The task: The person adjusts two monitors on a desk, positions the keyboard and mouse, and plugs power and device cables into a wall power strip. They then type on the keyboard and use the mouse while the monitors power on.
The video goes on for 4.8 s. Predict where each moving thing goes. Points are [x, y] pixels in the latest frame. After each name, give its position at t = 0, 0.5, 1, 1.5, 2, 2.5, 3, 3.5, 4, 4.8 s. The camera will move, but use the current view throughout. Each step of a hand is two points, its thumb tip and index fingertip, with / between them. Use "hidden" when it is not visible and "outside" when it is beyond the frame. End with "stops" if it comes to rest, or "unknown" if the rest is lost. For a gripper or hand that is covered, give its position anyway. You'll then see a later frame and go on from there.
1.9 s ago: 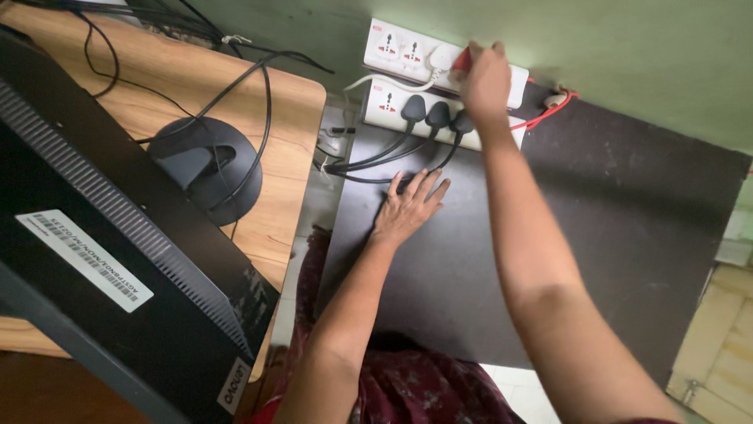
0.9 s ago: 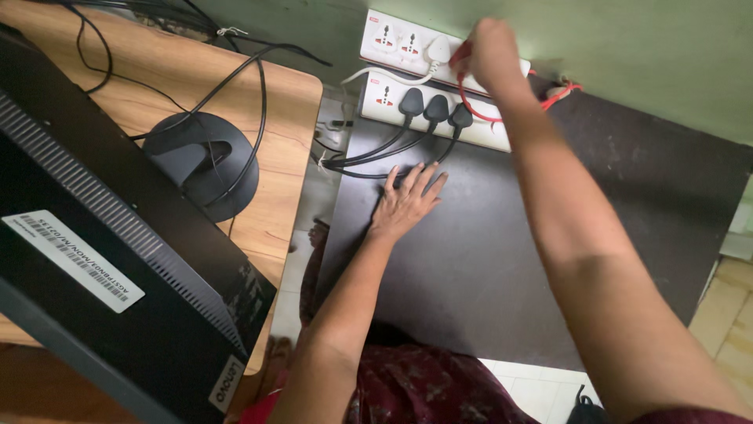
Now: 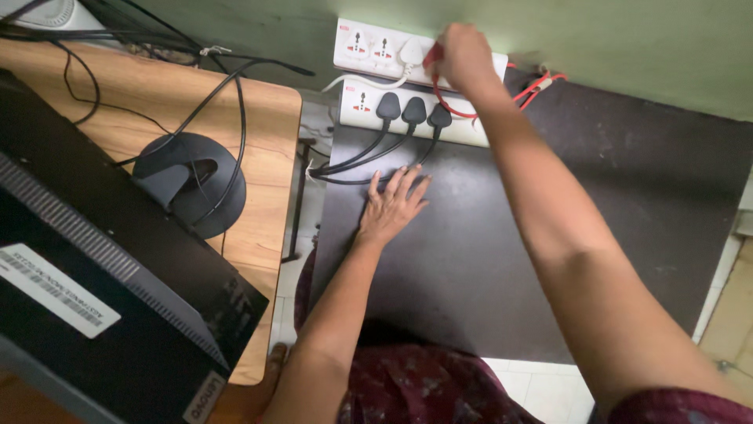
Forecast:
left hand: [427, 201]/[428, 177] [427, 200]/[426, 174] [427, 200]/[427, 174] [427, 199]/[426, 174] [426, 200]/[425, 174] [426, 200]/[424, 174] [425, 202]/[425, 175] [422, 201]/[421, 175] [361, 205]/[346, 170] [359, 207]/[325, 171]
right hand: [432, 72]/[433, 64] [458, 110]/[459, 108] [461, 104]/[460, 105] [435, 65]/[437, 65] [438, 68]/[430, 66] [433, 67]/[437, 63] [405, 95]/[432, 57] [437, 120]/[453, 85] [400, 211]/[412, 174] [388, 278]/[400, 245]

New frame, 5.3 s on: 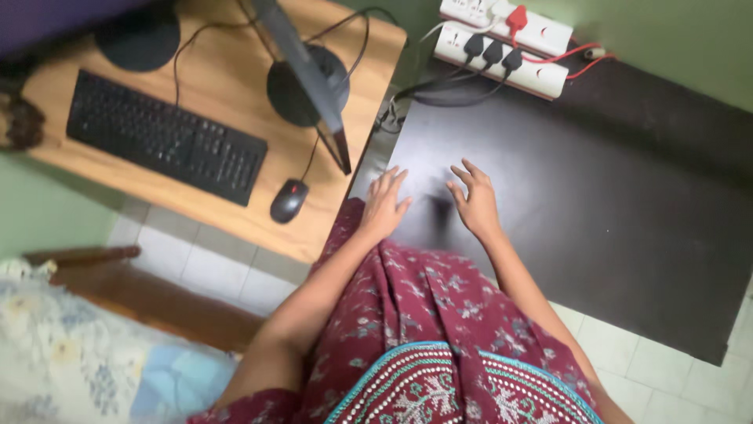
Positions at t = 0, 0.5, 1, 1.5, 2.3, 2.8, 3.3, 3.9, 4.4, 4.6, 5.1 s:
black keyboard: [166, 137] [166, 137] [166, 137] [166, 137] [166, 137] [166, 137] [160, 158] [152, 163] [157, 171] stops
black wired mouse: [288, 200] [288, 200] [288, 200] [282, 199] [255, 195] [231, 179] [192, 182] [192, 182] [216, 194] [218, 193] [228, 191]
left hand: [410, 200]/[404, 171] [375, 256]/[369, 246] [315, 277]/[311, 269] [163, 296]/[161, 291] [161, 210]/[161, 201] [160, 202]/[148, 159] [64, 143]/[23, 131] [70, 157]/[12, 140] [133, 192]/[105, 150] [140, 194]/[116, 152] [148, 192]/[138, 159]
right hand: [450, 186]/[453, 168] [409, 239]/[407, 230] [328, 255]/[326, 247] [261, 213]/[284, 179] [256, 206]/[270, 184] [244, 195]/[261, 174] [207, 179]/[234, 167] [208, 184]/[240, 171] [244, 205]/[268, 189] stops

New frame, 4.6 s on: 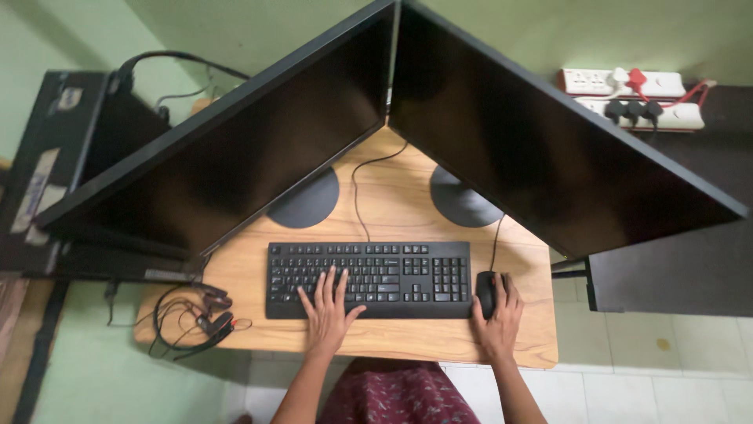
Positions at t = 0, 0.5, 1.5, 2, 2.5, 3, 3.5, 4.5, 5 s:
black wired mouse: [487, 293] [497, 289] [486, 294] [482, 296] [478, 298] [474, 303] [474, 302] [472, 297] [471, 296]
left hand: [366, 308]/[343, 271] [369, 303]/[359, 273] stops
right hand: [476, 299]/[497, 275] [479, 298]/[497, 274] [476, 303]/[486, 282] [473, 303]/[484, 281] stops

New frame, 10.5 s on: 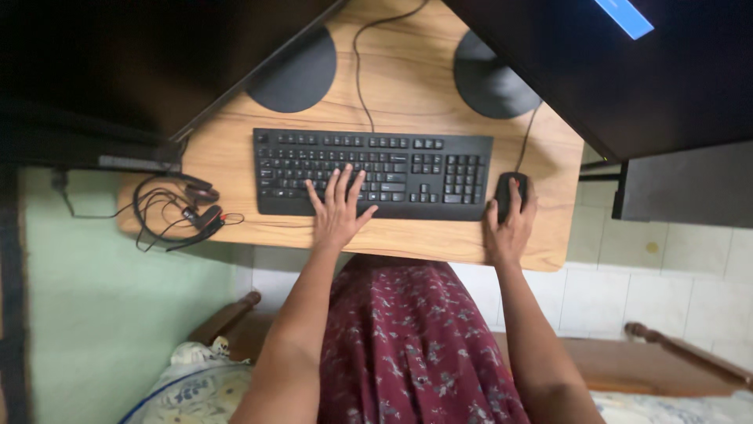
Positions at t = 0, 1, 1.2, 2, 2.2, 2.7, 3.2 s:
black wired mouse: [511, 194] [519, 186] [518, 182] [515, 186] [514, 187] [518, 185] [531, 194]
left hand: [376, 208]/[360, 173] [378, 206]/[363, 170] [377, 204]/[361, 169] [374, 210]/[357, 176] [372, 214]/[355, 181] [377, 216]/[359, 185] [389, 207]/[376, 172]
right hand: [492, 203]/[512, 180] [500, 194]/[523, 170] [499, 191]/[521, 167] [496, 196]/[519, 174] [496, 196]/[519, 173] [500, 195]/[522, 171] [511, 201]/[536, 179]

